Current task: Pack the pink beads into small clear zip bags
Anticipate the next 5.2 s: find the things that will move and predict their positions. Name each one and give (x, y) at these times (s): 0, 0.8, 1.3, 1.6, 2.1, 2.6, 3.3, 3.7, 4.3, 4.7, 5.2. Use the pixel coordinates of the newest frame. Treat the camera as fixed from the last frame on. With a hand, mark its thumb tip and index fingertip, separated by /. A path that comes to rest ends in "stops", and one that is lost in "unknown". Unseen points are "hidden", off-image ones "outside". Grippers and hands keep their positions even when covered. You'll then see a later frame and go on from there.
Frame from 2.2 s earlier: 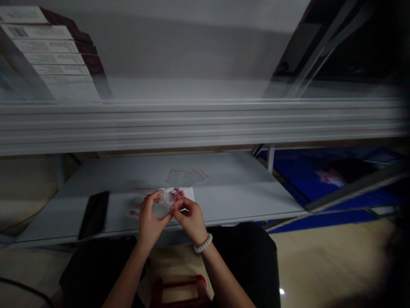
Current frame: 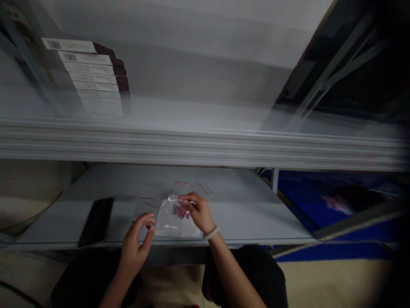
small clear zip bag: (170, 206) (174, 210) (164, 227) (168, 234) (173, 246) (175, 262) (170, 247) (171, 253) (170, 247) (168, 245) (169, 243)
left hand: (151, 228)/(153, 219) (139, 225)/(141, 221) (146, 236)/(151, 231) (153, 240)/(158, 231) (178, 244)/(174, 253) (177, 253)/(173, 267) (162, 244)/(163, 255) (179, 258)/(178, 233) (176, 249)/(173, 233) (173, 246)/(173, 232) (178, 245)/(174, 228)
right hand: (184, 199)/(179, 198) (177, 203)/(173, 201) (169, 218)/(168, 223) (178, 233)/(177, 235) (173, 252)/(178, 256) (176, 263)/(180, 262) (181, 248)/(184, 252) (184, 249)/(185, 252) (180, 246)/(179, 244) (177, 248)/(174, 251) (177, 243)/(177, 246)

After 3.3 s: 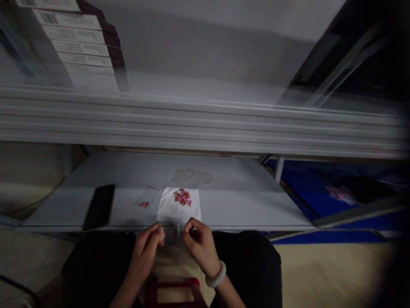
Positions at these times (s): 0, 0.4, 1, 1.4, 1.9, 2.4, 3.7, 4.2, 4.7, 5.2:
small clear zip bag: (172, 233) (173, 238) (172, 233) (170, 231) (171, 229) (170, 201) (169, 197) (170, 209) (173, 228) (176, 235)
left hand: (165, 231)/(165, 240) (181, 243)/(180, 220) (178, 235)/(176, 220) (176, 231)/(175, 219) (180, 231)/(176, 215) (174, 209)/(171, 197) (168, 205)/(170, 193) (176, 211)/(169, 196) (168, 228)/(167, 217) (166, 228)/(164, 234)
right hand: (183, 234)/(187, 238) (186, 236)/(187, 239) (182, 233)/(181, 231) (179, 234)/(176, 238) (180, 230)/(180, 232) (199, 189)/(192, 187) (197, 188)/(190, 187) (182, 209)/(183, 199) (187, 228)/(188, 230) (189, 231)/(189, 234)

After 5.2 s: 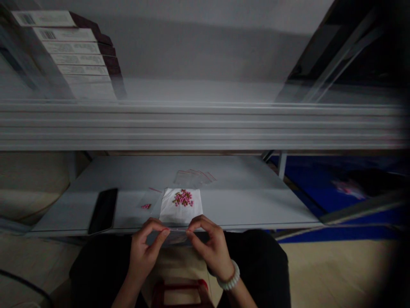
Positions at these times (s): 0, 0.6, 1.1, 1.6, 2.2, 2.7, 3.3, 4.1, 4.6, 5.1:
small clear zip bag: (177, 235) (178, 241) (178, 241) (179, 243) (177, 236) (181, 240) (179, 238) (176, 243) (183, 170) hidden
left hand: (166, 229)/(165, 235) (175, 237)/(175, 241) (175, 235)/(173, 241) (170, 233)/(166, 241) (165, 230)/(164, 225) (175, 230)/(180, 238) (169, 228)/(171, 236) (167, 234)/(171, 237) (150, 207)/(153, 198) (144, 208)/(146, 203)
right hand: (189, 231)/(189, 234) (181, 237)/(179, 239) (182, 237)/(181, 239) (186, 237)/(188, 241) (188, 227)/(188, 230) (185, 233)/(183, 238) (189, 234)/(186, 239) (184, 231)/(181, 239) (186, 165)/(186, 166) (187, 165)/(189, 163)

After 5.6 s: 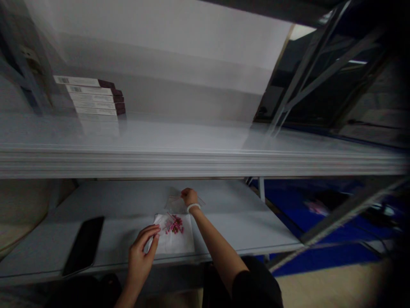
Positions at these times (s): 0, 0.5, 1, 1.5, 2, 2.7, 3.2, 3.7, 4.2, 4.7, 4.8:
small clear zip bag: (175, 201) (172, 242) (170, 261) (175, 263) (175, 273) (169, 265) (165, 266) (165, 264) (165, 257) (159, 242) (161, 237)
zip bag with pink beads: (156, 228) (159, 244) (161, 262) hidden hidden hidden hidden hidden hidden hidden hidden
left hand: (157, 237)/(159, 231) (158, 254)/(166, 250) (149, 262)/(155, 260) (177, 267)/(175, 277) (175, 272)/(173, 286) (159, 270)/(155, 281) (168, 276)/(170, 245) (171, 270)/(169, 246) (167, 261)/(167, 243) (164, 245)/(163, 229) (164, 241)/(165, 226)
right hand: (181, 188)/(181, 189) (176, 242)/(177, 244) (176, 262)/(177, 262) (170, 279)/(179, 275) (172, 284)/(180, 281) (180, 267)/(182, 268) (175, 265)/(179, 263) (176, 259)/(179, 259) (167, 267)/(159, 262) (189, 224)/(183, 222) (189, 216)/(183, 218)

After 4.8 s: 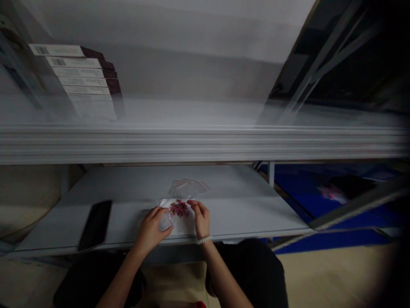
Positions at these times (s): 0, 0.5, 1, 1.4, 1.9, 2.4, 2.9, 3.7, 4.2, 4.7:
small clear zip bag: (166, 221) (167, 211) (167, 211) (165, 210) (161, 222) (162, 254) (174, 253) (173, 253) (174, 257) (174, 257)
left hand: (169, 224)/(170, 210) (168, 221)/(167, 211) (169, 220)/(167, 210) (165, 219)/(165, 209) (165, 226)/(158, 210) (172, 254)/(159, 236) (179, 254)/(166, 232) (157, 240)/(160, 248) (169, 251)/(173, 257) (163, 248)/(166, 255)

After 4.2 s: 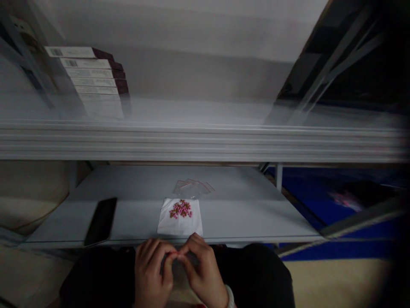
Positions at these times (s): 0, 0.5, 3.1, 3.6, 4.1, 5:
left hand: (172, 251)/(177, 257) (166, 248)/(170, 255) (130, 295)/(137, 286) (135, 291)/(142, 281) (155, 263)/(161, 247) (155, 239)/(159, 233)
right hand: (179, 251)/(178, 260) (187, 246)/(184, 258) unknown

